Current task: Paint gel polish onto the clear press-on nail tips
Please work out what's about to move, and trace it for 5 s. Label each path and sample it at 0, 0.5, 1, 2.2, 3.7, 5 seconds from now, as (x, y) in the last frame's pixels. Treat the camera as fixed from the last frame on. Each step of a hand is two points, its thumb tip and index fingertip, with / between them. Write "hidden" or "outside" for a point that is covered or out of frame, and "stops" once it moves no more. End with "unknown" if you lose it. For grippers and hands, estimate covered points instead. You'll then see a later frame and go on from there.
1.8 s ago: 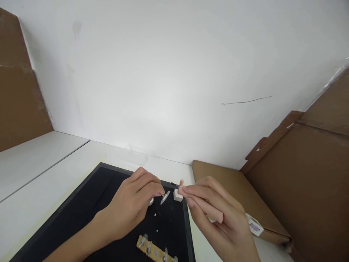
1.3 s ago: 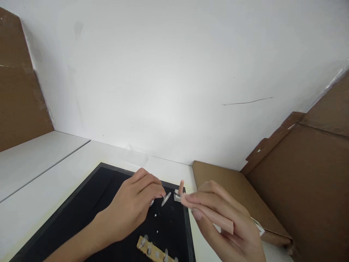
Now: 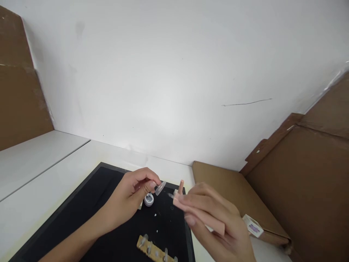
pink-handled polish brush: (197, 214) (200, 210) (189, 208) (197, 216) (196, 222) (175, 185)
clear nail tip on metal stand: (160, 188) (161, 190) (162, 192) (162, 192) (161, 196) (161, 185)
left hand: (156, 180)/(160, 187) (158, 181)/(159, 192) (161, 178)/(160, 194) (161, 177)/(161, 195) (164, 182)/(160, 201) (162, 183)/(162, 184)
right hand: (186, 208)/(175, 199) (188, 202)/(177, 194) (181, 203)/(171, 195) (187, 208)/(175, 207) (187, 212)/(178, 216) (168, 183)/(166, 190)

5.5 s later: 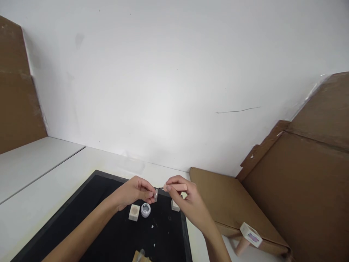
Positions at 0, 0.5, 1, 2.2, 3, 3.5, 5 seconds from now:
pink-handled polish brush: (174, 188) (173, 192) (169, 195) (171, 192) (171, 195) (173, 190) (189, 183)
clear nail tip on metal stand: (156, 194) (155, 198) (156, 200) (157, 197) (158, 197) (156, 198) (156, 203)
left hand: (159, 195)/(157, 197) (158, 197)/(157, 200) (158, 198)/(157, 202) (157, 199)/(156, 199) (158, 201)/(157, 201) (158, 199)/(157, 200) (159, 213)/(160, 208)
right hand: (167, 184)/(164, 194) (164, 190)/(162, 200) (161, 193)/(160, 201) (164, 190)/(164, 202) (163, 193)/(163, 203) (164, 187)/(162, 196) (181, 178)/(178, 182)

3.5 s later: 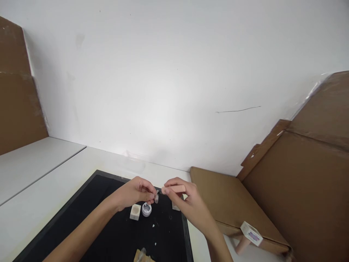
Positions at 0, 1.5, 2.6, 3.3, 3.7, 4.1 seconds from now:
pink-handled polish brush: (173, 189) (189, 183) (181, 228) (169, 244) (169, 245) (167, 248)
clear nail tip on metal stand: (156, 197) (157, 203) outside outside outside outside
wooden nail tip holder: (143, 258) (143, 258) (143, 258) outside outside outside
left hand: (159, 198)/(158, 200) (160, 212)/(161, 207) outside outside outside outside
right hand: (165, 187)/(162, 196) (181, 178)/(178, 182) (178, 220)/(172, 224) (163, 243)/(156, 245) (163, 245)/(155, 246) (161, 249)/(153, 251)

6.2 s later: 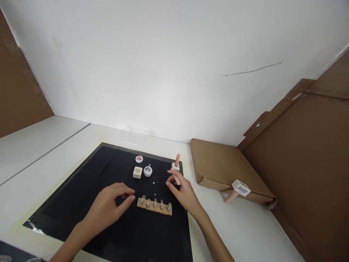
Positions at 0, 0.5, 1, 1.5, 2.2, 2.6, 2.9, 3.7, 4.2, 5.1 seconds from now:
pink-handled polish brush: (176, 178) (156, 165) (169, 152) (175, 158) (169, 156) (158, 161) (157, 163) (177, 163) (209, 168) (191, 167)
small round gel jar: (148, 171) (148, 171) (156, 161) (161, 165) (160, 165) (153, 169) (153, 172) (156, 173) stops
square white polish bottle: (137, 172) (137, 172) (137, 172) (137, 172) (137, 172) (137, 172) (138, 171) (136, 155) (163, 140) (166, 141)
left hand: (133, 194)/(136, 194) (130, 165)/(133, 158) (129, 164)/(132, 160) (130, 167)/(133, 163) (134, 172)/(136, 163) (135, 175)/(137, 163) (136, 174)/(139, 164) (137, 153)/(135, 152) (158, 129)/(166, 136) (160, 133)/(166, 142)
right hand: (166, 179)/(165, 173) (148, 169)/(148, 162) (157, 163)/(159, 152) (164, 165)/(163, 157) (162, 167)/(160, 159) (153, 169)/(153, 163) (153, 172)/(152, 166) (171, 164)/(169, 167) (204, 174)/(186, 148) (187, 168)/(178, 156)

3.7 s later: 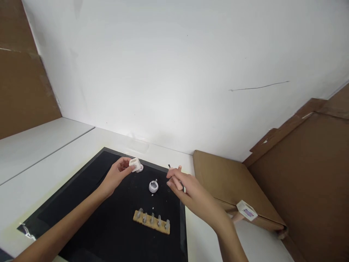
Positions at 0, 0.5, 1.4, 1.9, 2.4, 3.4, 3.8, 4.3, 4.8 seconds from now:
pink-handled polish brush: (176, 180) (207, 195) (189, 190) (183, 183) (183, 184) (190, 177) (188, 174) (197, 177) (195, 188)
square white polish bottle: (135, 165) (163, 154) (166, 155) (164, 154) (163, 155) (164, 158) (164, 158) (155, 150) (144, 182)
left hand: (136, 164)/(134, 163) (159, 144)/(166, 152) (160, 148)/(166, 158) (160, 146)/(166, 158) (160, 148)/(160, 159) (163, 150)/(162, 158) (160, 150)/(163, 160) (153, 145)/(158, 151) (146, 186)/(146, 178)
right hand: (169, 180)/(167, 183) (202, 201)/(185, 169) (185, 190)/(177, 178) (184, 185)/(171, 174) (183, 183)/(170, 173) (188, 176)/(180, 171) (191, 171)/(180, 167) (198, 174)/(187, 172) (189, 186)/(182, 188)

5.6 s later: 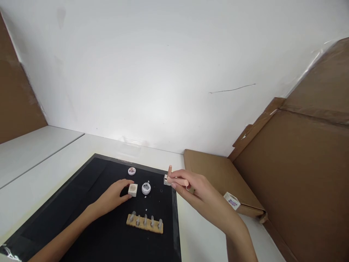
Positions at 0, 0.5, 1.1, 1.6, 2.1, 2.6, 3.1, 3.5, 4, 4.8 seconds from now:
pink-handled polish brush: (178, 180) (179, 181) (178, 182) (177, 182) (177, 182) (182, 175) (184, 173) (178, 169) (174, 170) (171, 172)
clear nail tip on metal stand: (152, 221) (152, 221) hidden hidden hidden (152, 187) (155, 169) (150, 167) (152, 166) (153, 170)
left hand: (130, 194)/(136, 184) (128, 200)/(142, 182) (150, 228)/(165, 213) (151, 227)/(163, 222) (153, 224)/(161, 222) (150, 189)/(161, 181) (155, 178)/(156, 164) (149, 172)/(148, 169) (149, 171)/(150, 168) (152, 173)/(152, 172)
right hand: (173, 181)/(167, 183) (173, 181)/(168, 185) (172, 182)/(166, 185) (172, 181)/(166, 184) (171, 181)/(166, 184) (178, 174)/(172, 176) (181, 170)/(174, 167) (178, 167)/(169, 166) (173, 168)/(165, 165) (170, 169)/(163, 167)

